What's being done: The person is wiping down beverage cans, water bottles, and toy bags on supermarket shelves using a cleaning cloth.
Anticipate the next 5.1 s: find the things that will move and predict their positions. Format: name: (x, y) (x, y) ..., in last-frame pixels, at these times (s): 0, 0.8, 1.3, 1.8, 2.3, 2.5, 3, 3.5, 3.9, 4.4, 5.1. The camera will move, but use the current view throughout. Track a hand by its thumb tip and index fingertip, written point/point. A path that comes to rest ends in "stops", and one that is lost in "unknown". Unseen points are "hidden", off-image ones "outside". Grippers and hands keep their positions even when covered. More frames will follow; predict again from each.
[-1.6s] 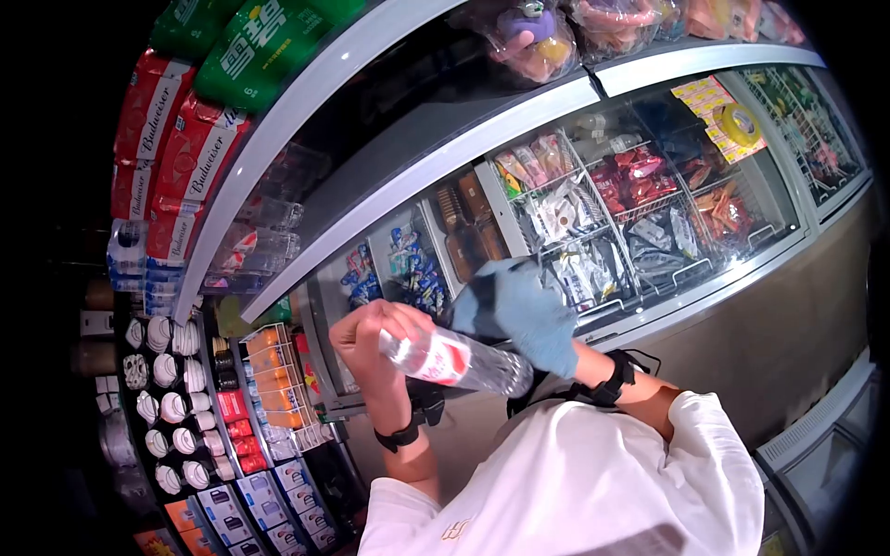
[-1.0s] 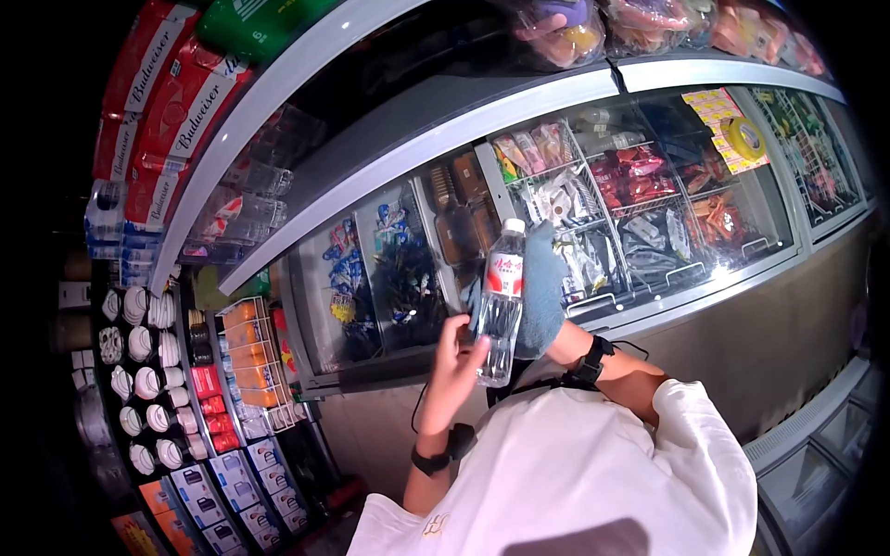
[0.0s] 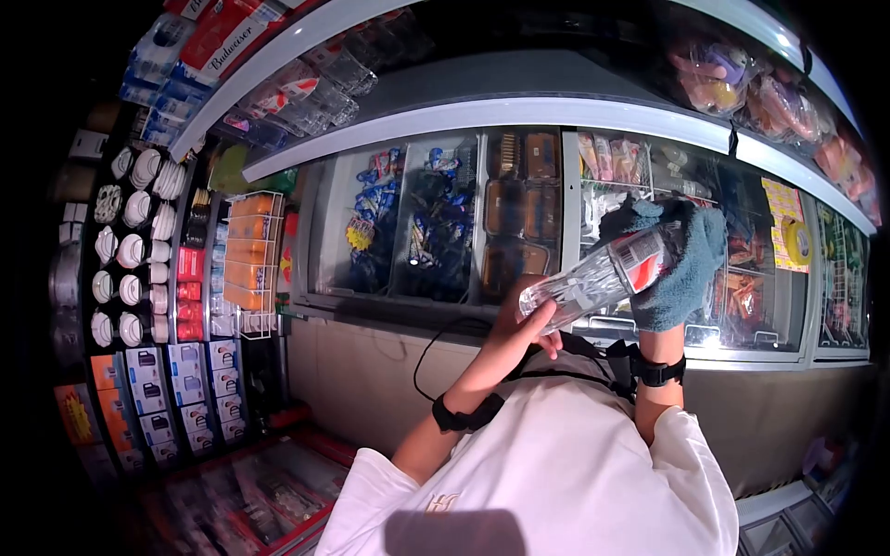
clear water bottle with red label: (601, 277) (513, 290) (501, 293) (509, 282) (504, 273) (535, 254) (562, 257) (563, 337) (552, 282) (530, 298) (550, 293)
blue cleaning cloth: (679, 261) (567, 316) (551, 304) (608, 295) (554, 294) (573, 298) (613, 262) (612, 268) (613, 258) (591, 283) (599, 292)
left hand: (549, 302)/(551, 281) (510, 301)/(507, 280) (471, 232)/(486, 235) (415, 233)/(438, 230) (527, 261)/(530, 245) (550, 273)/(549, 214) (544, 334)/(518, 293) (513, 357)/(563, 358) (550, 329)/(526, 291) (462, 335)/(525, 358) (502, 343)/(544, 352)
right hand: (644, 235)/(664, 214) (521, 318)/(546, 269) (527, 315)/(520, 289) (574, 289)/(585, 257) (522, 295)/(517, 257) (533, 289)/(534, 254) (578, 241)/(591, 219) (576, 275)/(573, 248) (586, 260)/(582, 230) (569, 269)/(572, 255) (570, 279)/(582, 248)

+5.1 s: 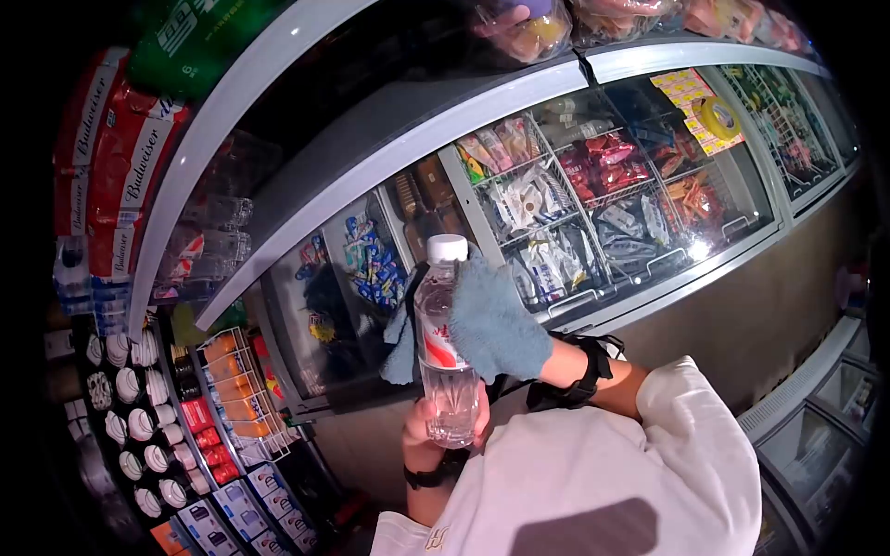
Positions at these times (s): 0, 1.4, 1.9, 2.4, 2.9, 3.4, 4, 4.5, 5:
clear water bottle with red label: (448, 345) (462, 274) (463, 348) (397, 372) (442, 367) (387, 355) (230, 220) (249, 193) (240, 194)
blue cleaning cloth: (491, 322) (496, 300) (503, 327) (523, 348) (487, 267) (454, 347) (519, 272) (502, 285) (538, 285)
left hand: (427, 407)/(479, 391) (487, 330)/(479, 307) (399, 306)/(425, 283) (296, 391)/(322, 377) (481, 430)/(465, 426) (358, 341)/(365, 341) (196, 207)/(198, 208) (207, 167)/(199, 170) (286, 190)/(246, 187)
right hand: (456, 326)/(454, 292) (473, 310)/(462, 284) (471, 317)/(470, 297) (489, 352)/(471, 340) (452, 263)/(445, 241) (422, 341)/(413, 321) (528, 230)/(496, 240) (515, 242)/(482, 270) (548, 239)/(509, 248)

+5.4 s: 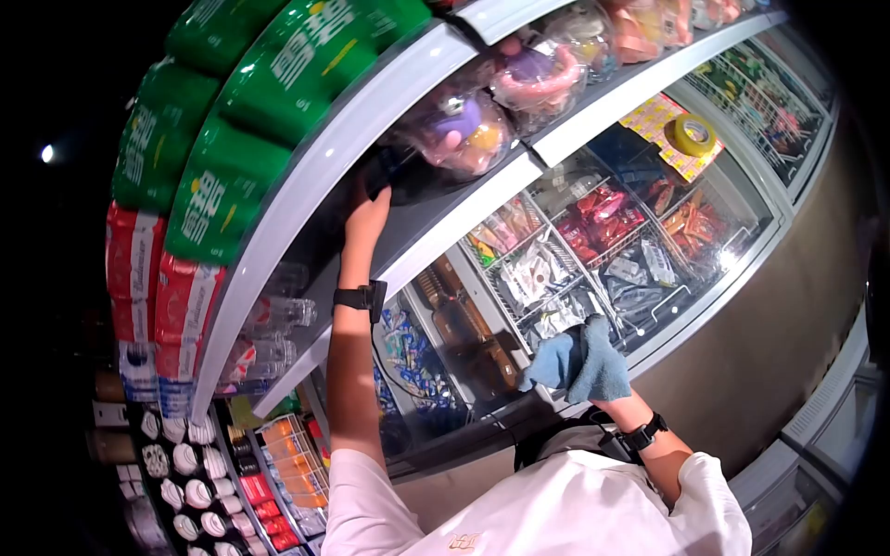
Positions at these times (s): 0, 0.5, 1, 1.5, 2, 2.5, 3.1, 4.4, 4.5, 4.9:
blue cleaning cloth: (578, 363) (629, 375) (615, 374) (780, 293) (770, 411) (714, 418) (599, 295) (545, 344) (538, 334) (590, 359)
bagged toy jar with purple lid and pink handle: (460, 132) (467, 132) (460, 129) (445, 169) (492, 284) (475, 334) (538, 323) (552, 390) (567, 404) (580, 423)
left hand: (382, 182)/(364, 167) (458, 158)/(434, 128) (471, 155)/(452, 151) (434, 191)/(433, 203) (454, 324)/(440, 300) (451, 358)/(427, 321) (500, 362)/(490, 344) (528, 416)/(522, 383) (529, 429)/(535, 391) (536, 433)/(555, 411)
right hand: (605, 311)/(551, 348) (660, 338)/(622, 347) (600, 364)/(611, 346) (802, 322)/(806, 310) (813, 396)/(816, 394) (731, 452)/(738, 435) (609, 337)/(598, 337) (563, 378)/(545, 371) (553, 367)/(539, 367) (593, 377)/(580, 376)

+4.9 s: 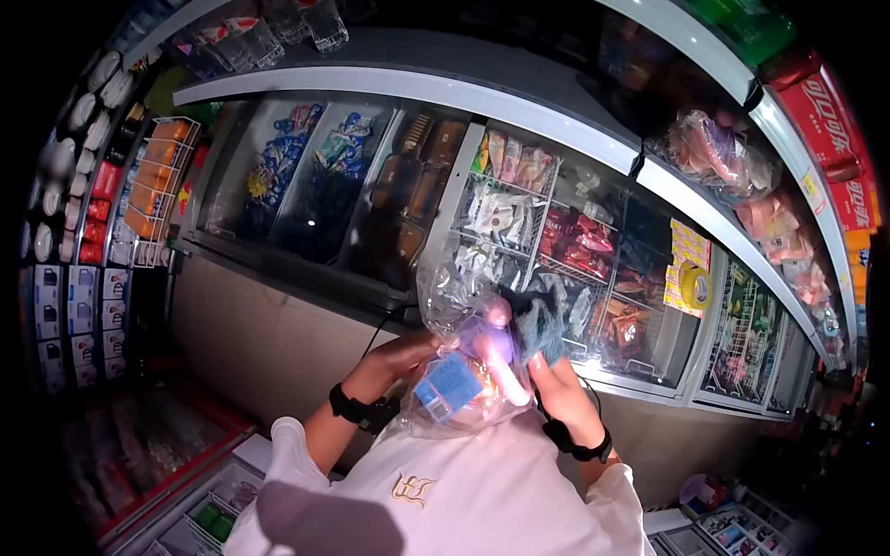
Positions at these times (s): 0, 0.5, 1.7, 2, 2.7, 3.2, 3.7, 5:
blue cleaning cloth: (540, 322) (462, 376) (580, 324) (570, 326) (557, 304) (514, 325) (565, 323) (559, 325)
bagged toy jar with purple lid and pink handle: (473, 364) (443, 333) (518, 277) (511, 294) (502, 242) (510, 242) (545, 239) (486, 395)
left hand: (447, 338)/(471, 334) (439, 313)/(475, 322) (495, 262)/(527, 264) (452, 267)/(489, 270) (425, 211)/(440, 195) (468, 275)/(491, 269) (505, 229)/(523, 221) (449, 294)/(456, 281)
right hand: (534, 339)/(512, 326) (465, 420)/(448, 388) (549, 351)/(552, 326) (541, 351)/(541, 325) (532, 328)/(524, 292) (495, 384)/(506, 353) (538, 363)/(543, 327) (557, 362)/(535, 351)

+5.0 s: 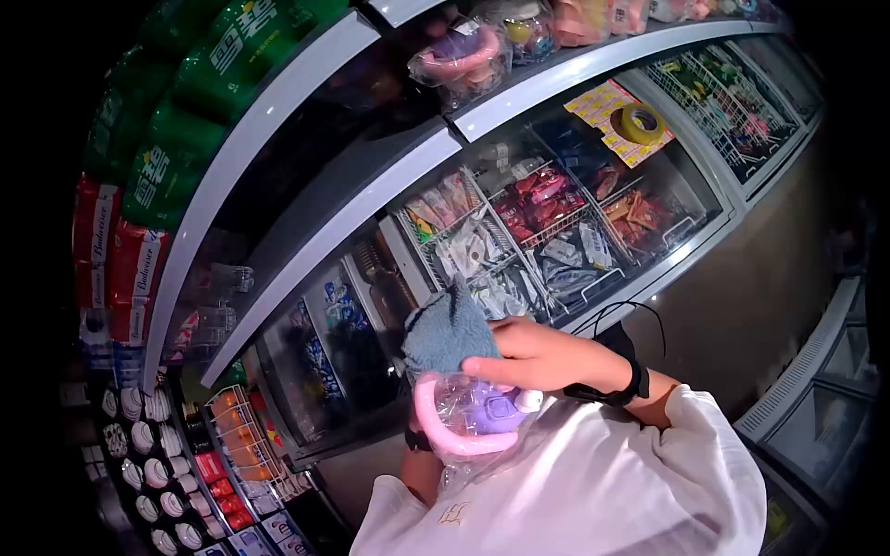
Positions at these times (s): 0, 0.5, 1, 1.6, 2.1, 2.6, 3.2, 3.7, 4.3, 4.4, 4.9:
blue cleaning cloth: (449, 334) (562, 282) (631, 285) (724, 244) (799, 232) (830, 241) (827, 142) (815, 125) (815, 111) (814, 111) (814, 101)
bagged toy jar with purple lid and pink handle: (473, 414) (393, 300) (327, 141) (336, 135) (350, 127) (350, 127) hidden hidden hidden hidden hidden
bagged toy jar with purple lid and pink handle: hidden hidden hidden outside outside outside outside outside outside outside (762, 57)
left hand: (428, 361)/(432, 345) (376, 330)/(380, 308) (311, 138)/(305, 132) (343, 143)/(329, 145) (555, 138)/(524, 119) (733, 74)/(722, 44) (741, 15)/outside outside outside outside (763, 40)/(755, 38)
right hand: (462, 362)/(464, 360) (593, 271)/(566, 276) (666, 266)/(635, 260) (752, 247)/(726, 227) (821, 235)/(807, 217) (847, 247)/(836, 226) (842, 148)/(830, 133) (824, 122)/(812, 113) (821, 107)/(810, 100) (821, 108)/(810, 101) (824, 101)/(812, 92)

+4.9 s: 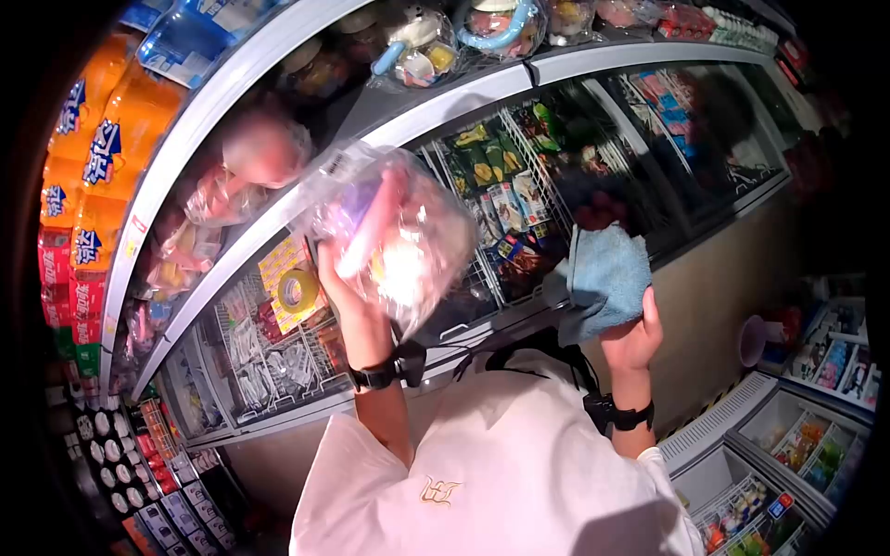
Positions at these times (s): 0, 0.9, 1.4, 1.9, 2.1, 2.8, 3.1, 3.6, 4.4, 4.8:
blue cleaning cloth: (604, 282) (381, 346) (367, 353) (416, 309) (436, 306) (575, 313) (559, 319) (439, 343) (399, 330) (404, 330)
bagged toy jar with purple lid and pink handle: (389, 234) (356, 313) (342, 324) (385, 327) (407, 325) (524, 321) (513, 335) (447, 338) (379, 287) (376, 282)
left hand: (330, 233)/(356, 206) (328, 323)/(348, 302) (324, 357)/(337, 338) (339, 334)/(338, 318) (395, 336)/(368, 309) (484, 297)/(503, 276) (473, 299)/(493, 286) (407, 349)/(411, 321) (356, 311)/(378, 292) (336, 321)/(363, 290)
right hand: (649, 284)/(622, 254) (413, 353)/(393, 331) (369, 345)/(363, 284) (404, 302)/(393, 300) (434, 305)/(421, 300) (565, 311)/(551, 284) (536, 309)/(526, 291) (463, 354)/(450, 312) (419, 332)/(411, 317) (425, 301)/(412, 281)

